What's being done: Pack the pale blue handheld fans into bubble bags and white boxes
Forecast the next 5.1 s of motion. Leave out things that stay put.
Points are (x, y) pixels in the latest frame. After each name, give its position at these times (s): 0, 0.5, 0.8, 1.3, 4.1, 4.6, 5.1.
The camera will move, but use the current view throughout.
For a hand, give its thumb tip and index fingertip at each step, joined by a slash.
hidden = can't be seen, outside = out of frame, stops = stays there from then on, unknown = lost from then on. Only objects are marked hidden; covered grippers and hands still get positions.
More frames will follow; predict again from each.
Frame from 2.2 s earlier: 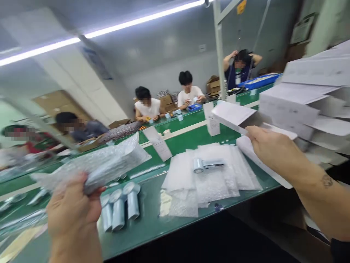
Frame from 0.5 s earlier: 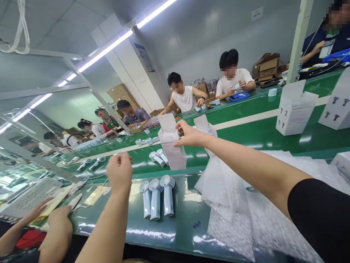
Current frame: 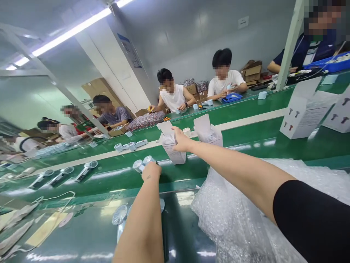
white box: (173, 146) (224, 136) stops
pale blue handheld fan: (150, 163) (131, 212) (212, 236) outside hidden (155, 242) hidden
bubble bag: hidden (220, 216) outside (216, 204) hidden (106, 240) hidden
left hand: (159, 160)/(156, 163) (115, 222)/(111, 229) outside (205, 229)/(211, 212) unknown
right hand: (175, 146)/(171, 129) (210, 235)/(215, 223) (231, 223)/(219, 219) outside outside unknown

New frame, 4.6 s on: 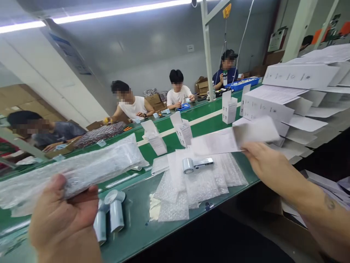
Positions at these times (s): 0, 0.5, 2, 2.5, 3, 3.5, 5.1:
pale blue handheld fan: (98, 169) (84, 207) hidden hidden hidden hidden hidden
bubble bag: (77, 174) (60, 220) (123, 143) hidden hidden hidden hidden
white box: (227, 140) (140, 211) (128, 149) (119, 154) stops
pale blue handheld fan: hidden hidden (123, 176) (136, 152) (188, 150) (173, 210) hidden
bubble bag: hidden hidden (158, 166) (158, 166) (161, 163) (157, 186) hidden
left hand: (70, 172)/(62, 175) (62, 227)/(57, 214) (124, 170)/(127, 170) (132, 156)/(132, 154) (150, 175)/(157, 174) (159, 198)/(161, 197) unknown
right hand: (244, 152)/(237, 151) (148, 206)/(142, 197) (125, 152)/(124, 139) (122, 146)/(125, 151) (173, 144)/(170, 145) (170, 211)/(160, 204) unknown

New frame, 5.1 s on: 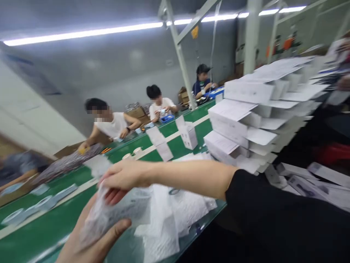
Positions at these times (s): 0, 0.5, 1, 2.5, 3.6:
white box: (232, 117) (235, 117) (124, 230) (91, 191) (113, 176)
pale blue handheld fan: (89, 258) (89, 258) (89, 258) outside (157, 240)

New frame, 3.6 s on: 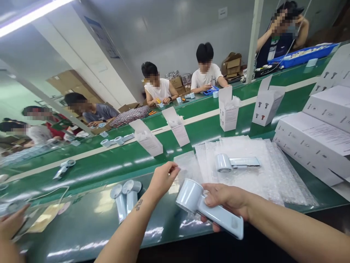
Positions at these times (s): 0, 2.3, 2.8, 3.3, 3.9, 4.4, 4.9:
pale blue handheld fan: (209, 209) (171, 180) (139, 191) (69, 215) (111, 200) (157, 185) (141, 188)
bubble bag: (187, 167) (171, 178) (132, 194) (38, 234) (95, 210) (154, 188) (134, 192)
white box: hidden (325, 143) (324, 140) (215, 143) (176, 216) (183, 215) (188, 216)
left hand: (177, 168)/(178, 169) (163, 173)/(154, 157) unknown
right hand: (207, 205)/(193, 194) (168, 169)/(167, 167) (334, 164)/(344, 156) (256, 165)/(235, 163) (175, 219)/(168, 196) (180, 210)/(178, 184) (182, 205)/(169, 171)

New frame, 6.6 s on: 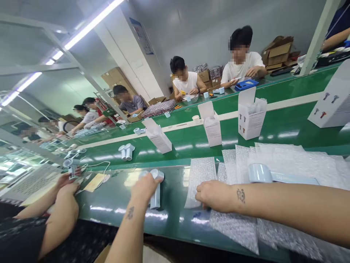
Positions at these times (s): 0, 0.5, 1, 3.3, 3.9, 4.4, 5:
pale blue handheld fan: (155, 190) (209, 197) (245, 256) (182, 157) (180, 175) (179, 189) (179, 189)
bubble bag: (200, 181) (210, 186) (216, 185) (184, 159) (182, 177) (180, 190) (180, 190)
pale blue handheld fan: (147, 191) (147, 191) (147, 191) (147, 191) (146, 186) (222, 174) outside
bubble bag: hidden hidden hidden hidden (250, 247) (250, 247) (247, 226)
left hand: (159, 173)/(153, 176) (200, 207)/(197, 205) (209, 215)/(214, 214) (158, 157)/(159, 156) (152, 191)/(148, 191) (226, 222)/(225, 208) (225, 229)/(227, 228)
right hand: (205, 206)/(206, 205) (205, 181)/(202, 188) (248, 258)/(227, 228) (186, 127)/(182, 132) unknown

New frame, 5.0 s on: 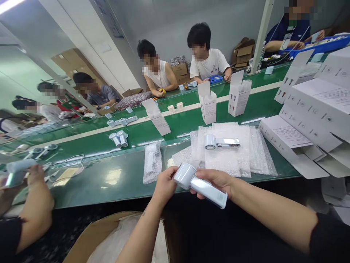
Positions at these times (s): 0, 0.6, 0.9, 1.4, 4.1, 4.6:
pale blue handheld fan: (200, 186) (208, 184) (207, 185) (203, 171) (166, 156) (166, 156)
bubble bag: (183, 159) (191, 162) (188, 157) (190, 152) (167, 159) (167, 159)
pale blue handheld fan: (123, 138) (123, 138) (123, 138) (123, 138) (146, 124) (219, 142)
left hand: (180, 174)/(183, 174) (185, 168)/(184, 169) (187, 174)/(189, 174) (185, 166)/(182, 165) (142, 130)/(144, 133) (191, 160)/(194, 163)
right hand: (196, 175)/(190, 178) (198, 174)/(196, 165) (197, 171)/(197, 165) (197, 161)/(196, 161) (182, 130)/(182, 135) (217, 139)/(210, 139)

